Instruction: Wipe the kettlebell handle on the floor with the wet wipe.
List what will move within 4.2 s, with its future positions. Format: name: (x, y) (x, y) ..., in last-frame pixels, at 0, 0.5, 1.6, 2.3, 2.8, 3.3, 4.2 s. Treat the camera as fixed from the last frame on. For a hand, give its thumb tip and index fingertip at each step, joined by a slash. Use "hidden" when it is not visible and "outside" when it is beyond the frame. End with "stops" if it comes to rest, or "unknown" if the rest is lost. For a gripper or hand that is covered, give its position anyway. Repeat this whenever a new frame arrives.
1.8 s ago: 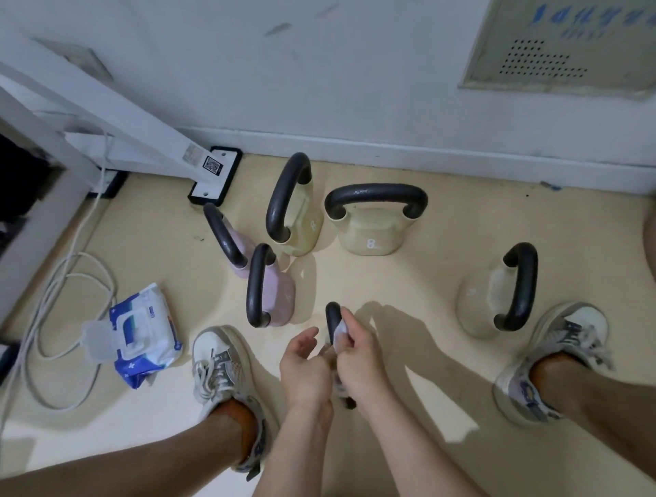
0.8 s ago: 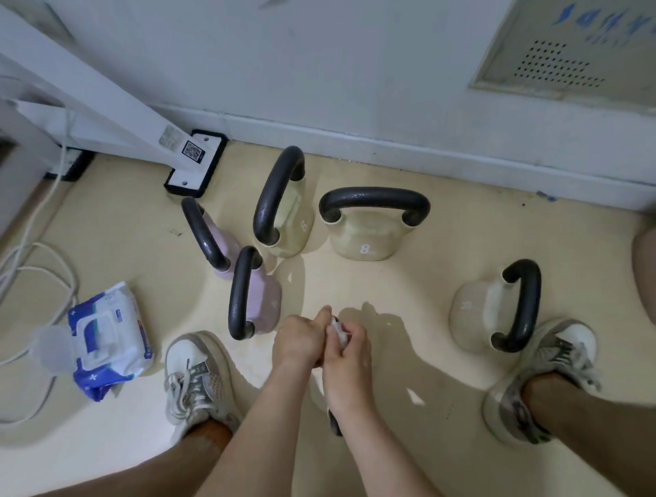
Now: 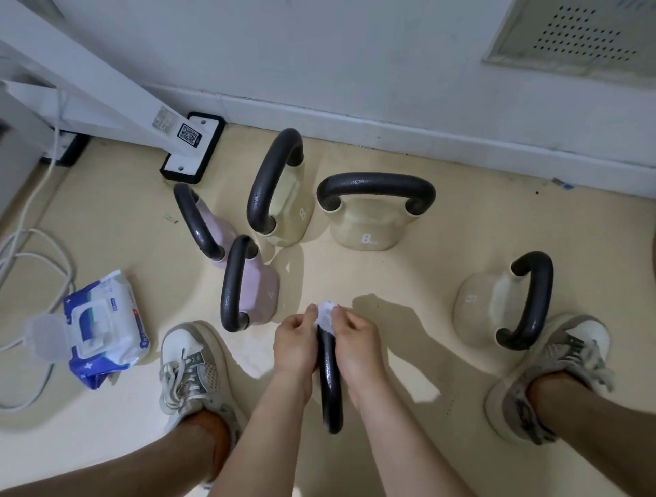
white wet wipe: (326, 316) (338, 336) (469, 258) (468, 249) (392, 179) (362, 217) (373, 200)
beige kettlebell with black handle: (328, 374) (332, 363) (431, 274) (436, 281) stops
left hand: (318, 309)/(322, 327) (331, 334)/(357, 348) (465, 251)/(481, 271) (474, 197)/(461, 228) (406, 124)/(385, 170) (363, 187)/(367, 208) (365, 170)/(358, 212)
right hand: (333, 309)/(318, 326) (335, 342)/(321, 354) (464, 263)/(460, 243) (471, 240)/(464, 228) (432, 181)/(425, 165) (414, 144)/(416, 153) (387, 202)/(379, 196)

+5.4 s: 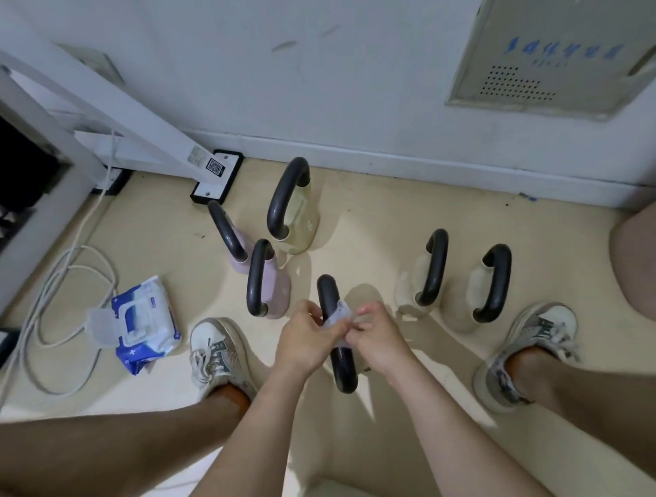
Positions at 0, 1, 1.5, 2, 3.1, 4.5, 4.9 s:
white wet wipe: (340, 318) (347, 324) (371, 335) (376, 334) (334, 313) (331, 297) (341, 329)
left hand: (345, 311)/(325, 319) (357, 335)/(350, 334) (353, 329)/(345, 322) (346, 317)/(336, 305) (320, 322)/(332, 325) (329, 301)/(321, 288) (344, 341)/(337, 339)
right hand: (344, 329)/(353, 314) (365, 327)/(359, 314) (377, 316)/(372, 318) (376, 325)/(382, 332) (326, 314)/(341, 306) (333, 300)/(328, 302) (354, 344)/(356, 345)

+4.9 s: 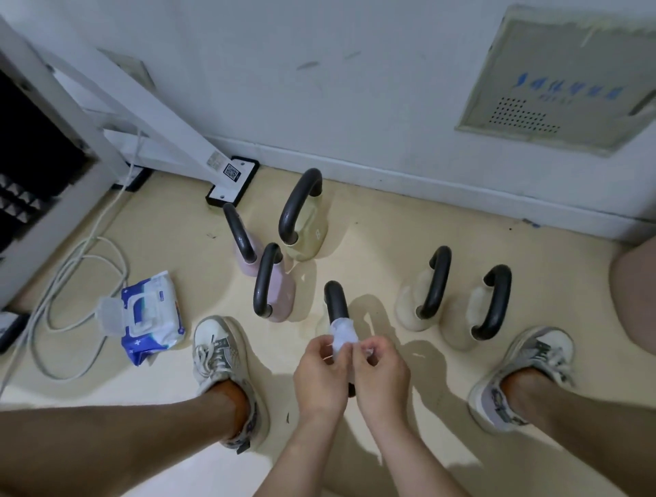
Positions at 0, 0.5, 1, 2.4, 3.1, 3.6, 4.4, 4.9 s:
white wet wipe: (343, 333) (330, 290) (328, 282) (349, 390) (351, 360) (358, 336) (340, 366) (330, 283)
left hand: (345, 344)/(339, 342) (330, 296)/(334, 289) (328, 282)/(334, 278) (352, 395)/(353, 390) (353, 379)/(358, 361) (343, 324)/(358, 335) (338, 360)/(353, 354) (328, 288)/(334, 281)
right hand: (355, 348)/(356, 350) (340, 298)/(337, 283) (333, 281)/(330, 297) (363, 376)/(357, 385) (349, 384)/(343, 345) (343, 363)/(345, 329) (348, 361)/(349, 349) (335, 290)/(330, 277)

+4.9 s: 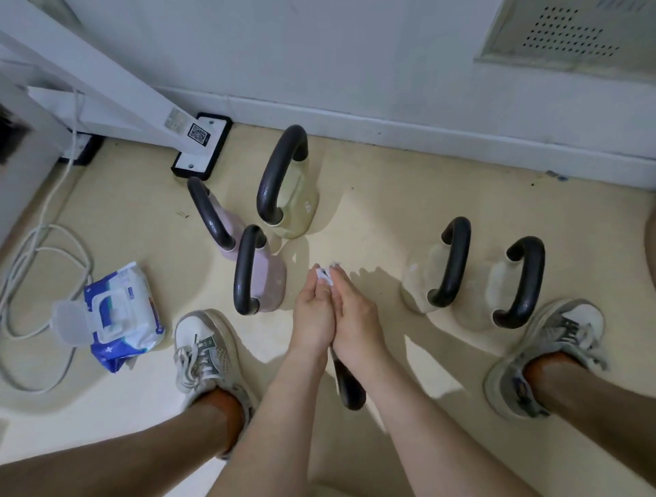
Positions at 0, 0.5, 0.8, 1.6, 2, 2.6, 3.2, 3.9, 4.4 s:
white wet wipe: (324, 276) (325, 266) (333, 312) (327, 290) (331, 282) (348, 353) (386, 327) (329, 353) (339, 339)
left hand: (322, 281)/(330, 270) (319, 265)/(330, 267) (342, 309)/(317, 289) (320, 265)/(329, 270) (319, 283)/(327, 274) (331, 324)/(333, 330) (296, 316)/(295, 327) (293, 328)/(301, 333) (348, 332)/(349, 342)
right hand: (331, 286)/(324, 268) (334, 270)/(322, 268) (352, 340)/(348, 324) (324, 271)/(321, 281) (332, 296)/(323, 294) (367, 325)/(362, 329) (436, 276)/(427, 272) (377, 308)/(363, 285) (334, 352)/(327, 346)

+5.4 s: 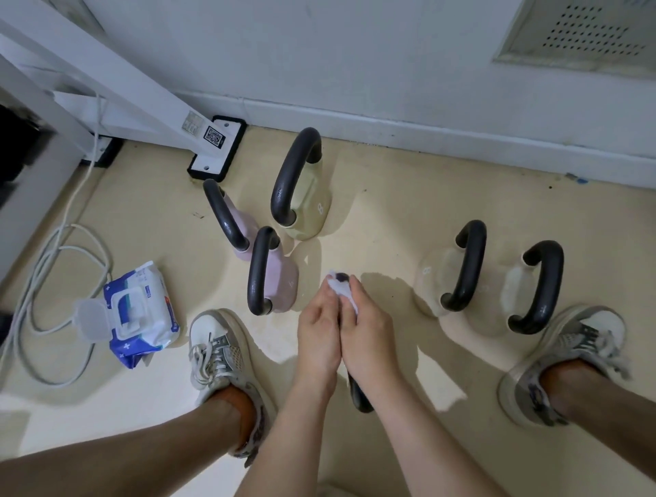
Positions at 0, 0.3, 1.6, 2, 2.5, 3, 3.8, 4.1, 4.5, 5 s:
white wet wipe: (342, 291) (337, 289) (360, 370) (360, 383) (354, 359) (341, 271) (343, 273) (345, 265) (357, 322) (352, 353)
left hand: (334, 297)/(352, 289) (347, 297)/(334, 274) (362, 392)/(376, 380) (375, 414)/(370, 376) (358, 361)/(369, 335) (338, 271)/(352, 273) (339, 273)/(352, 273) (342, 263)/(355, 278) (348, 310)/(363, 321) (369, 336)/(375, 359)
right hand: (347, 298)/(344, 277) (347, 302)/(341, 287) (370, 379)/(366, 378) (369, 379)/(350, 379) (358, 375)/(351, 340) (340, 275)/(327, 276) (342, 275)/(333, 275) (346, 267)/(328, 275) (355, 326)/(344, 323) (369, 348)/(347, 354)

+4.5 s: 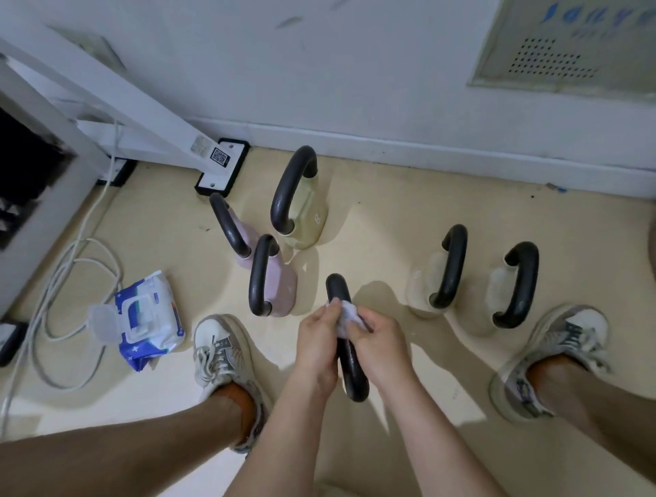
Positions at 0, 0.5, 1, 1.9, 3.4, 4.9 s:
white wet wipe: (348, 317) (344, 345) (357, 377) hidden (348, 340) hidden
pale yellow kettlebell marked 8: (346, 337) (345, 335) (345, 331) (342, 336) (344, 326) (395, 247)
left hand: (340, 305)/(355, 316) (359, 329)/(366, 350) (376, 374)/(357, 364) (337, 275)/(344, 279) (373, 347)/(355, 323) (406, 265)/(400, 237)
right hand: (346, 320)/(337, 318) (360, 341)/(340, 347) (379, 376)/(373, 346) (334, 284)/(321, 278) (352, 307)/(356, 301) (385, 232)/(386, 240)

